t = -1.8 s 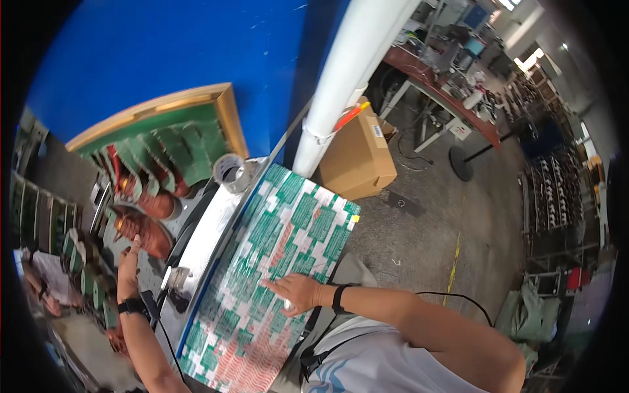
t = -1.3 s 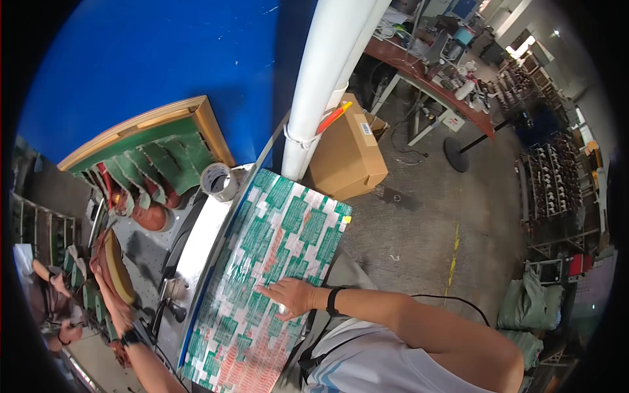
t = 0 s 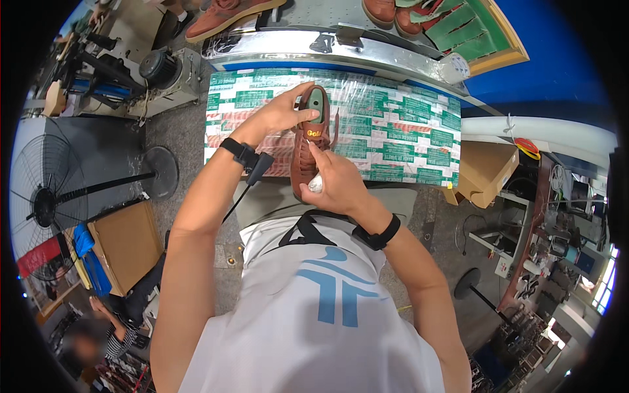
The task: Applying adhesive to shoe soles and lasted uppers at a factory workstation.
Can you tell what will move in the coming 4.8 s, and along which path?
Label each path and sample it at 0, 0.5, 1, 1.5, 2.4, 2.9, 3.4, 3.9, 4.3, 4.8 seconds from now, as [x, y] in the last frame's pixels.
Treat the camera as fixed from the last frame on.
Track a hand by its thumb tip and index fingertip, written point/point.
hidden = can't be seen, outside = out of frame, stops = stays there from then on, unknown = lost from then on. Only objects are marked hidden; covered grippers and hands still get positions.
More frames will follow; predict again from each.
brown leather shoe on green last: [312, 140] [313, 141] [311, 144] [310, 141] [317, 146] [316, 143] [315, 142] [316, 142] [315, 145] [263, 99]
awl with white wrapped handle: [316, 181] [333, 173] [333, 199] [317, 182] [317, 227] [326, 209] [317, 186] [328, 189] [340, 169] [342, 156]
left hand: [319, 115]/[313, 85] [333, 108]/[320, 83] [328, 110]/[311, 82] [329, 109]/[311, 83] [330, 108]/[312, 84] [330, 106]/[311, 83] [330, 109]/[312, 85] [330, 108]/[313, 85] [322, 106]/[306, 94] [269, 98]/[253, 72]
right hand: [303, 188]/[313, 145] [316, 178]/[332, 139] [321, 209]/[329, 163] [298, 191]/[311, 154] [302, 236]/[305, 191] [313, 217]/[315, 174] [304, 193]/[314, 149] [318, 195]/[330, 151] [328, 172]/[338, 151] [331, 157]/[343, 132]

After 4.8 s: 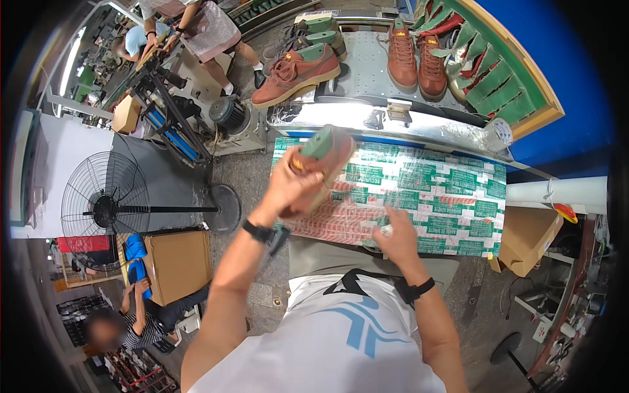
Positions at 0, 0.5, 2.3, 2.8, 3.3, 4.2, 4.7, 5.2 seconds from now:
brown leather shoe on green last: [317, 172] [292, 118] [296, 51] stops
brown leather shoe on green last: [402, 59] [402, 59] [402, 59] [365, 198] [365, 213] stops
awl with white wrapped handle: [385, 229] [415, 221] [359, 253] [339, 229] [371, 248] [351, 248] [356, 262] [355, 249]
left hand: [322, 175]/[307, 148] [299, 110]/[297, 73] [290, 187]/[268, 176] [370, 186]/[371, 156] [382, 185]/[367, 156] stops
right hand: [375, 229]/[388, 207] [409, 219]/[420, 204] [351, 252]/[369, 215] [325, 238]/[338, 216] [363, 250]/[376, 219] [339, 254]/[354, 219] [344, 263]/[359, 226] [340, 257]/[354, 223]

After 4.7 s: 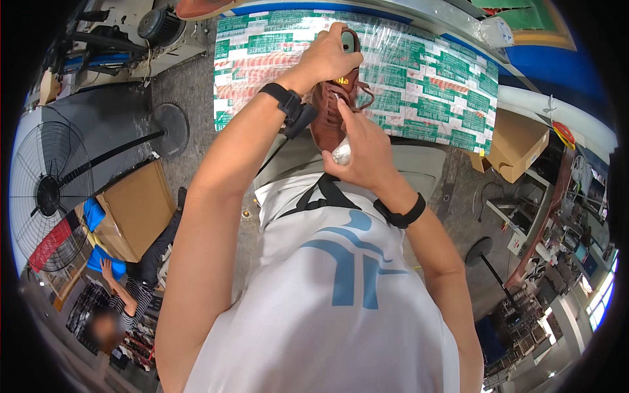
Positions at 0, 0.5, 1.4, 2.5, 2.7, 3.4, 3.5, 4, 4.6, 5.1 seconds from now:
brown leather shoe on green last: [336, 94] [338, 90] [337, 100] [323, 93] [310, 85] outside outside outside stops
brown leather shoe on green last: outside outside outside outside outside outside outside outside [332, 58] [340, 89]
awl with white wrapped handle: [342, 150] [339, 133] [357, 171] [384, 122] [399, 99] [389, 107] [390, 109] [384, 113] [388, 102] [398, 122]
left hand: [359, 58]/[341, 27] [360, 58]/[340, 28] [359, 62]/[341, 31] [334, 89]/[309, 61] [305, 71]/[298, 68] outside outside outside [344, 76]/[292, 35] [307, 44]/[309, 36]
right hand: [325, 154]/[342, 104] [320, 146]/[334, 102] [342, 179]/[359, 130] [369, 123]/[382, 103] [388, 98]/[402, 80] [380, 104]/[391, 92] [381, 105]/[392, 94] [374, 110]/[384, 100] [380, 100]/[391, 94] [385, 124]/[398, 105]

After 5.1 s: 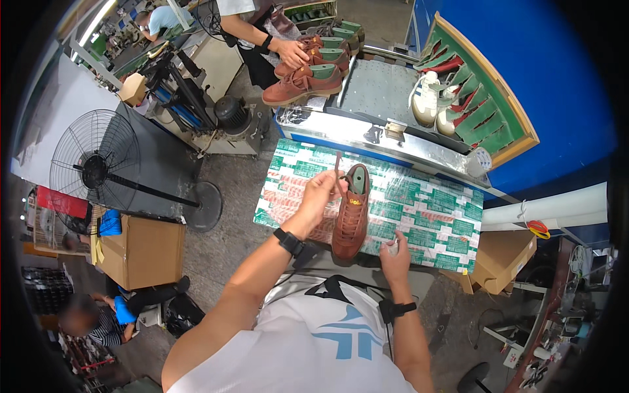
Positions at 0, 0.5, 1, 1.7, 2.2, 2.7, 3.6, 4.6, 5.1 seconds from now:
awl with white wrapped handle: [393, 247] [364, 228] [351, 242] [345, 258] [361, 276] [357, 261] [355, 248] [385, 220] [379, 216]
left hand: [335, 176]/[338, 170] [298, 174]/[300, 174] [361, 183]/[357, 167] [363, 181]/[359, 166] [370, 180]/[354, 166] [374, 180]/[356, 162] [380, 185]/[365, 170] [364, 212]/[353, 167] [359, 212]/[351, 168]
right hand: [382, 247]/[395, 233] [352, 228]/[372, 196] [341, 243]/[357, 209] [330, 265]/[336, 234] [349, 279]/[368, 245] [343, 263]/[360, 228] [343, 249]/[361, 217] [373, 216]/[379, 211] [368, 218]/[376, 215]

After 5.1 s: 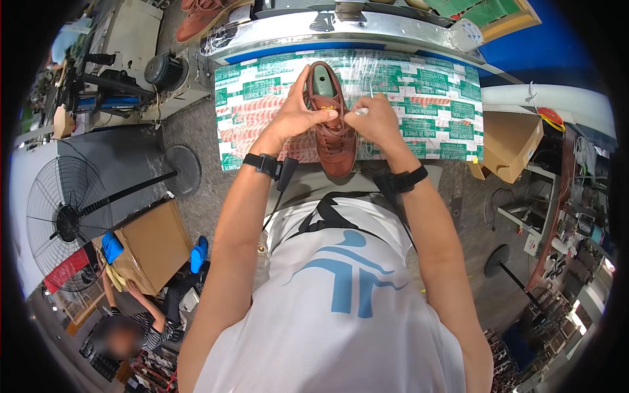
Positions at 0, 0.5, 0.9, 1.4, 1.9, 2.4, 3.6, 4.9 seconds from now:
brown leather shoe on green last: [330, 120] [326, 114] [297, 112] [224, 28] [209, 36] stops
white sneaker with blue stripes: hidden outside outside outside outside outside [330, 114] [330, 110]
awl with white wrapped handle: [360, 112] [349, 142] [319, 157] [392, 125] [391, 122] [390, 127] [366, 152] [339, 158]
left hand: [334, 115]/[309, 67] [348, 116]/[318, 85] [291, 118]/[292, 114] [220, 41]/[217, 11] outside outside [314, 115]/[309, 112] [335, 81]/[314, 57]
right hand: [348, 118]/[356, 112] [338, 144]/[344, 126] [308, 162]/[304, 134] [385, 125]/[392, 106] [387, 117]/[391, 104] [384, 124]/[390, 112] [352, 161]/[367, 113] [325, 168]/[330, 125]

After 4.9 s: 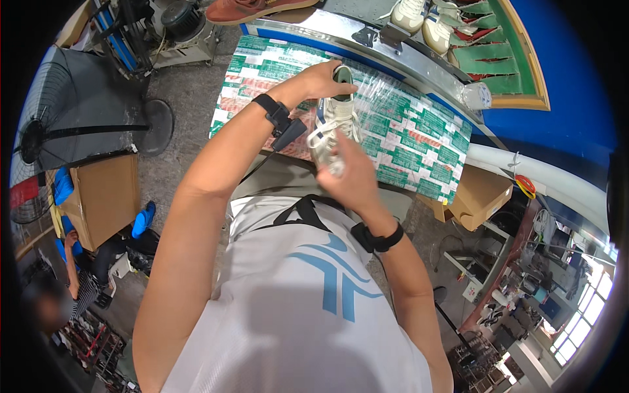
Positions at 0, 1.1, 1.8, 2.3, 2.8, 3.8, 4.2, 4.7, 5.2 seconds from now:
white sneaker with blue stripes: [335, 118] [332, 122] [332, 125] [326, 125] [307, 110] outside outside outside hidden
white sneaker with blue stripes: [408, 14] [408, 14] [408, 14] [408, 14] [408, 14] [408, 14] [408, 14] outside [331, 112]
awl with white wrapped handle: [336, 164] [339, 168] [347, 174] [327, 159] [362, 142] [370, 131] [370, 126] [364, 123] [389, 122]
left hand: [352, 93]/[339, 64] [350, 91]/[331, 63] [355, 93]/[336, 64] [350, 90]/[329, 70] [306, 113]/[296, 91] outside outside outside [330, 130]/[319, 105]
right hand: [320, 169]/[337, 131] [327, 167]/[341, 127] [339, 177]/[351, 136] [316, 159]/[326, 139] [348, 143]/[359, 128] [365, 130]/[372, 116] [366, 124]/[374, 110] [361, 120]/[370, 110] [378, 117]/[397, 103]

